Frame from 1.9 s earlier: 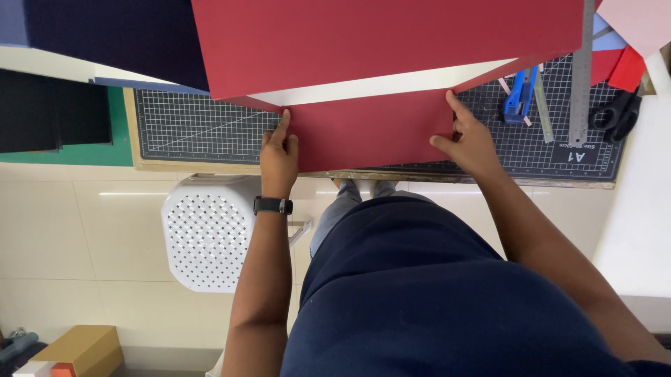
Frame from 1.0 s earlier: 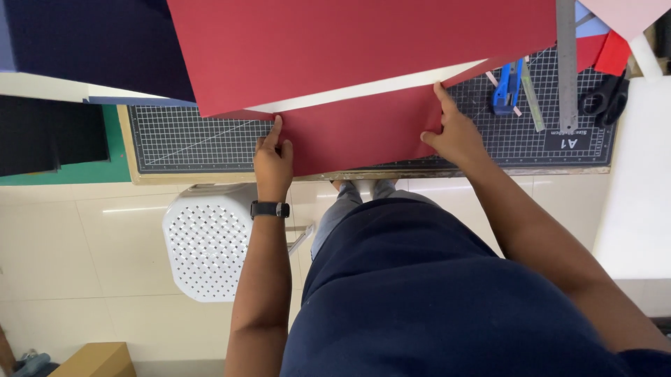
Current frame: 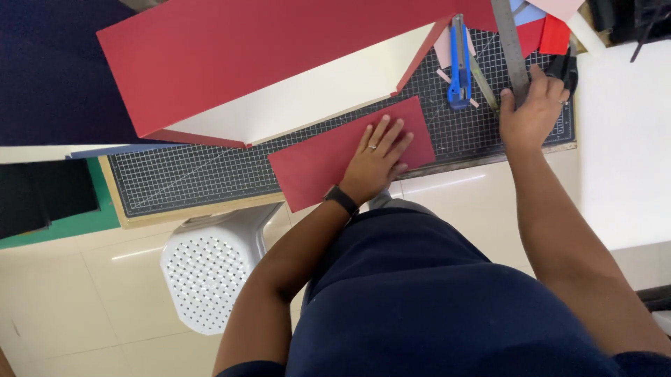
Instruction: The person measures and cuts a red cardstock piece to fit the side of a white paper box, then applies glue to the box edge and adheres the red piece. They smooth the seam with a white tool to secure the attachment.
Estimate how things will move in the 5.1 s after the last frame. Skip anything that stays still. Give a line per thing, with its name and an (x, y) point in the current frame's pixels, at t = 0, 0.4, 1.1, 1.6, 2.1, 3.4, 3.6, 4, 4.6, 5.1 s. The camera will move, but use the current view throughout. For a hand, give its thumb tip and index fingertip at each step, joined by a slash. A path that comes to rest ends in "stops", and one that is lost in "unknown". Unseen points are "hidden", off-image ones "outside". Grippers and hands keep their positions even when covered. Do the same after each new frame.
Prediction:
long red cardstock piece: (351, 154) (360, 144) (363, 141) stops
wide steel ruler: (508, 44) (508, 37) (482, 73) (433, 113) (437, 119) stops
blue utility knife: (458, 63) (458, 63) (458, 63) (458, 63) (458, 50) (491, 134) (482, 157) stops
left hand: (407, 163)/(412, 135) (416, 152)/(422, 125) (424, 135)/(426, 109) (437, 139)/(434, 102) (435, 141)/(429, 100) stops
right hand: (507, 90)/(535, 66) (504, 95)/(526, 72) (492, 158)/(494, 154) (444, 187)/(455, 166) (451, 77)/(486, 44) (473, 151)/(487, 147) (459, 170)/(474, 169) (448, 174)/(466, 169) stops

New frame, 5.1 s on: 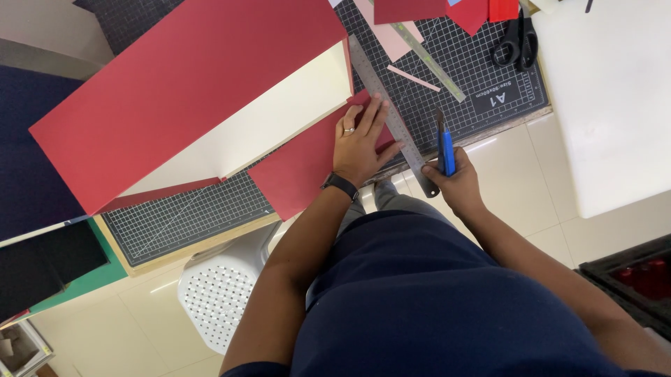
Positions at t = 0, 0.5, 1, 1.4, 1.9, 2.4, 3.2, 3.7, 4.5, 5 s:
blue utility knife: (446, 147) (446, 146) (445, 145) (445, 146) (461, 131) (401, 113) (399, 111) (405, 123) (445, 177) (440, 154)
left hand: (404, 142)/(387, 102) (403, 143)/(385, 101) (403, 143)/(384, 101) (404, 142)/(384, 101) (404, 143)/(384, 101) (403, 143)/(383, 101) (405, 144)/(384, 101) (405, 144)/(384, 102) (405, 143)/(384, 100) (369, 169)/(355, 142)
right hand: (422, 170)/(437, 160) (424, 168)/(439, 158) (423, 168)/(438, 158) (423, 169)/(439, 158) (441, 153)/(458, 151) (404, 137)/(399, 99) (406, 135)/(398, 98) (412, 146)/(402, 109) (448, 202)/(443, 164) (414, 183)/(435, 173)

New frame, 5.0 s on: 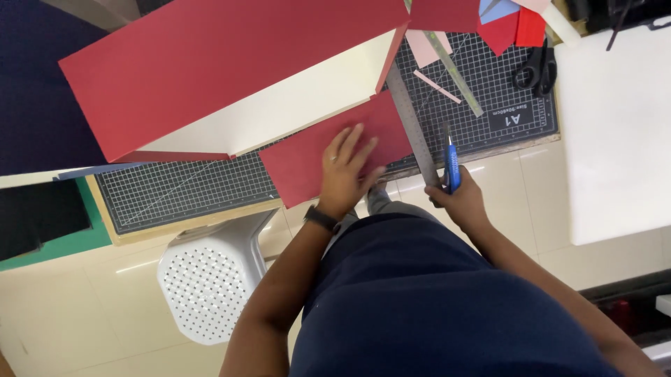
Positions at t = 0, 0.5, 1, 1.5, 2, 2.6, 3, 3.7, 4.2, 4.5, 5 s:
long red cardstock piece: (343, 147) (337, 146) (338, 150) (342, 166) (330, 144) (327, 149) stops
wide steel ruler: (411, 124) (459, 79) (448, 80) (455, 87) stops
blue utility knife: (451, 164) (527, 65) (495, 56) (493, 71) stops
left hand: (384, 168)/(376, 139) (291, 193)/(258, 192) (282, 205)/(268, 213) (268, 213)/(269, 211) (249, 185)/(241, 185) (252, 193)/(232, 166) stops
right hand: (423, 189)/(443, 182) (499, 85)/(518, 89) (456, 71)/(507, 31) (401, 141)/(405, 102) (389, 136)/(388, 130) (375, 133)/(373, 122) (375, 132)/(381, 101) (378, 129)/(372, 102) (369, 134)/(365, 101) stops

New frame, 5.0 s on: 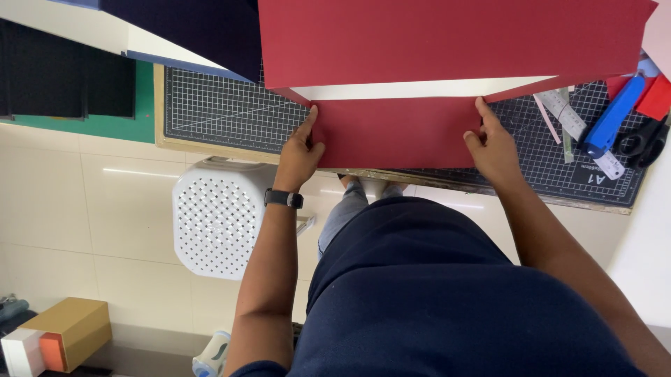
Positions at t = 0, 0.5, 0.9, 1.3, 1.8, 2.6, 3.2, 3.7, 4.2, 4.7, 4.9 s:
long red cardstock piece: (396, 132) (397, 132) (454, 148) (611, 99) (626, 85) stops
red box with white interior: (435, 45) (435, 45) (435, 45) (436, 17) (414, 31) (414, 52) outside outside outside outside outside
thin brown glue brush: outside outside outside outside outside outside outside outside (663, 32) (603, 23) (608, 21)
left hand: (318, 147)/(315, 109) (318, 148)/(314, 111) (316, 140)/(307, 117) (323, 94)/(287, 49) (316, 103)/(292, 88) (340, 148)/(304, 121) (311, 128)/(307, 112) (343, 53)/(316, 20) (427, 16)/outside (457, 29)/outside (473, 29)/outside
right hand: (464, 135)/(476, 99) (466, 135)/(476, 99) (536, 154)/(539, 136) outside outside outside outside outside (590, 35)/(562, 50) (535, 31)/(514, 51) (541, 28)/(519, 49)

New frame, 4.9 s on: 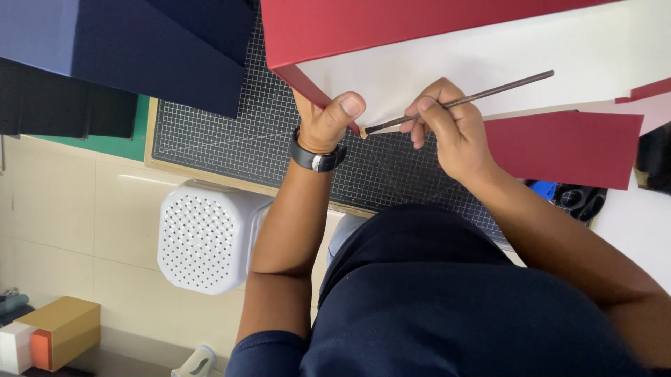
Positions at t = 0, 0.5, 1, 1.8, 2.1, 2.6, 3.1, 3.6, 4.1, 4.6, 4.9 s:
red box with white interior: (461, 42) (463, 43) (423, 30) (387, 9) outside (327, 7) (330, 23) (363, 17) (384, 10) (389, 10) (397, 10)
thin brown glue brush: (458, 102) (466, 113) (473, 161) (495, 154) (543, 133) outside outside (575, 144) (504, 167) (490, 175) (507, 160)
left hand: (357, 99)/(325, 34) (362, 97)/(312, 28) (380, 98)/outside (370, 86)/(289, 41) (362, 92)/(288, 43) (289, 120)/(240, 87) (291, 123)/(258, 121) (333, 107)/(268, 85) (368, 92)/(286, 59) (371, 93)/(293, 53) (372, 87)/(298, 43)
right hand: (423, 99)/(411, 113) (434, 107)/(421, 118) (440, 144)/(433, 142) (466, 134)/(463, 133) (515, 107)/(514, 107) outside outside (553, 113)/(534, 113) (501, 140)/(492, 136) (460, 154)/(457, 149) (480, 140)/(478, 138)

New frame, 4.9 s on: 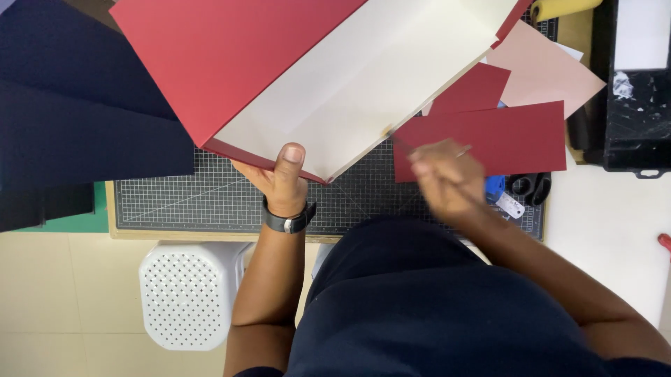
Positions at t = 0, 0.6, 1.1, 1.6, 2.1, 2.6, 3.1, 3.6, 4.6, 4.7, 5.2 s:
red box with white interior: (309, 65) (300, 63) (309, 66) (299, 66) (303, 67) (301, 66) (311, 64) (309, 65) (290, 77) (291, 77) (289, 83)
thin brown glue brush: (442, 177) (507, 129) (446, 178) (512, 124) (463, 165) (469, 157) (452, 174) (490, 138) (563, 90) (567, 91) (593, 105)
left hand: (304, 136)/(224, 111) (299, 143)/(218, 119) (307, 140)/(225, 108) (297, 148)/(225, 119) (301, 146)/(221, 122) (301, 146)/(221, 120) (306, 141)/(228, 114) (300, 148)/(221, 126) (271, 177)/(219, 166) (279, 168)/(218, 154) (267, 181)/(205, 163)
right hand: (414, 163)/(414, 161) (475, 104)/(471, 112) (407, 161)/(407, 168) (489, 104)/(478, 108) (453, 130)/(452, 134) (404, 185)/(398, 181) (408, 169)/(405, 164) (457, 121)/(456, 120) (540, 67)/(523, 75) (545, 67)/(528, 74) (580, 82)/(561, 87)

